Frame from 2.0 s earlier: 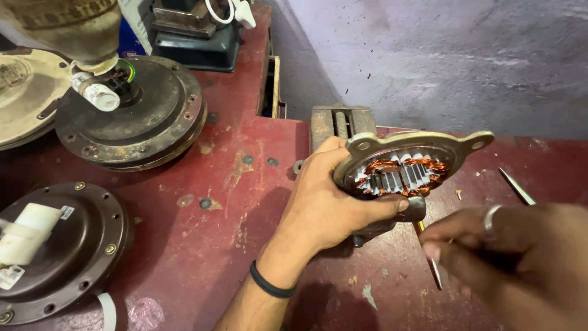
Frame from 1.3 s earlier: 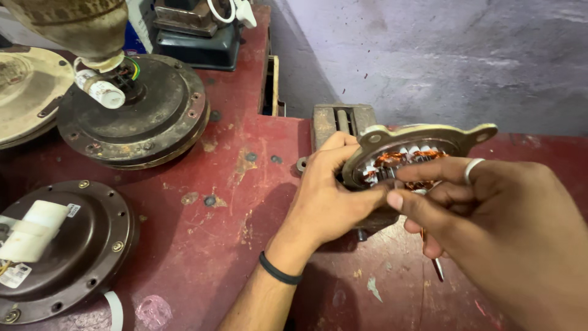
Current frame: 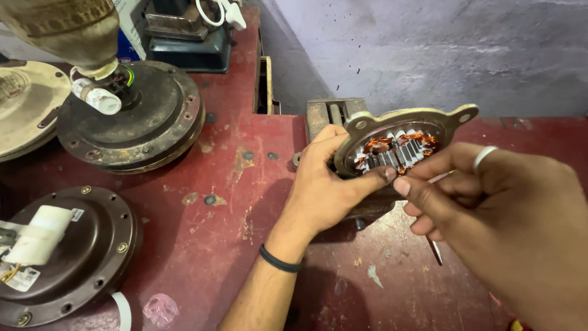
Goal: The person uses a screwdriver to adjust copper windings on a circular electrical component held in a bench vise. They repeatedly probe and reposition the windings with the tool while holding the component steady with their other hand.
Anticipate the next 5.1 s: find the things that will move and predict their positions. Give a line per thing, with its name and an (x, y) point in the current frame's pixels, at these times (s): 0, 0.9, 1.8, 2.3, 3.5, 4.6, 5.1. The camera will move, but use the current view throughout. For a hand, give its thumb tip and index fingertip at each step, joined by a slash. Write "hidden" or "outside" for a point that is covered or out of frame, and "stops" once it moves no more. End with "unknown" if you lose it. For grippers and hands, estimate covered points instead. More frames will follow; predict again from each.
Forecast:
left hand: (390, 175)/(375, 150) (363, 177)/(374, 130) (373, 178)/(377, 156) (378, 179)/(384, 160) (381, 178)/(379, 152) (380, 179)/(378, 143) (374, 180)/(377, 154)
right hand: (406, 186)/(414, 178) (400, 151)/(413, 147) (411, 171)/(429, 114) (394, 174)/(407, 131) (395, 174)/(402, 133) stops

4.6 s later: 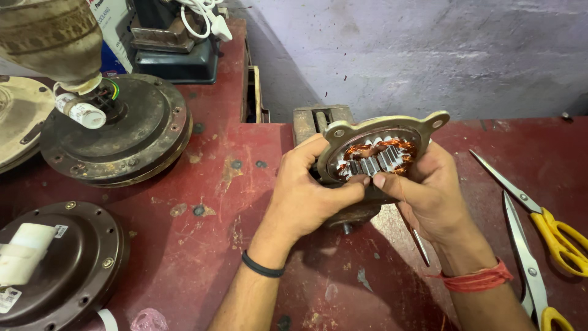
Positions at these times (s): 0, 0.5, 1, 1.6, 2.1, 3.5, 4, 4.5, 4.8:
left hand: (363, 184)/(361, 149) (357, 185)/(359, 160) (356, 187)/(357, 166) (366, 182)/(363, 145) (364, 184)/(360, 148) (363, 182)/(353, 135) (366, 184)/(357, 145) (368, 182)/(356, 141) (361, 184)/(355, 141)
right hand: (378, 177)/(381, 141) (376, 180)/(382, 138) (369, 182)/(373, 138) (367, 179)/(377, 138) (389, 199)/(381, 150) (377, 189)/(378, 174) (376, 190)/(374, 169) (373, 194)/(376, 177) (377, 197)/(372, 179)

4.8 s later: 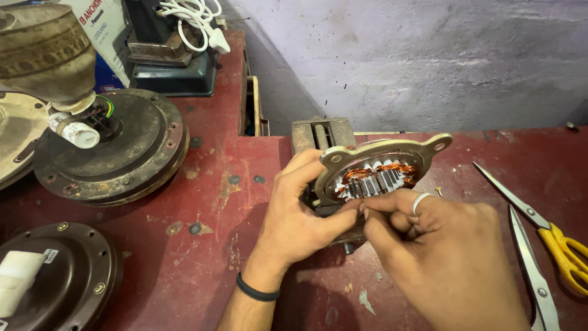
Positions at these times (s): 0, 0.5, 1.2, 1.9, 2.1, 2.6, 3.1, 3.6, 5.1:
left hand: (357, 206)/(350, 161) (356, 204)/(350, 164) (347, 209)/(353, 167) (353, 208)/(353, 164) (363, 208)/(353, 158) (369, 205)/(359, 165) (361, 204)/(356, 162) (373, 204)/(365, 171) (376, 212)/(356, 139)
right hand: (374, 220)/(369, 200) (387, 214)/(379, 198) (376, 206)/(367, 183) (362, 233)/(356, 231) (402, 218)/(395, 195) (393, 232)/(378, 211) (392, 197)/(404, 140) (372, 202)/(379, 156) (379, 207)/(383, 153)

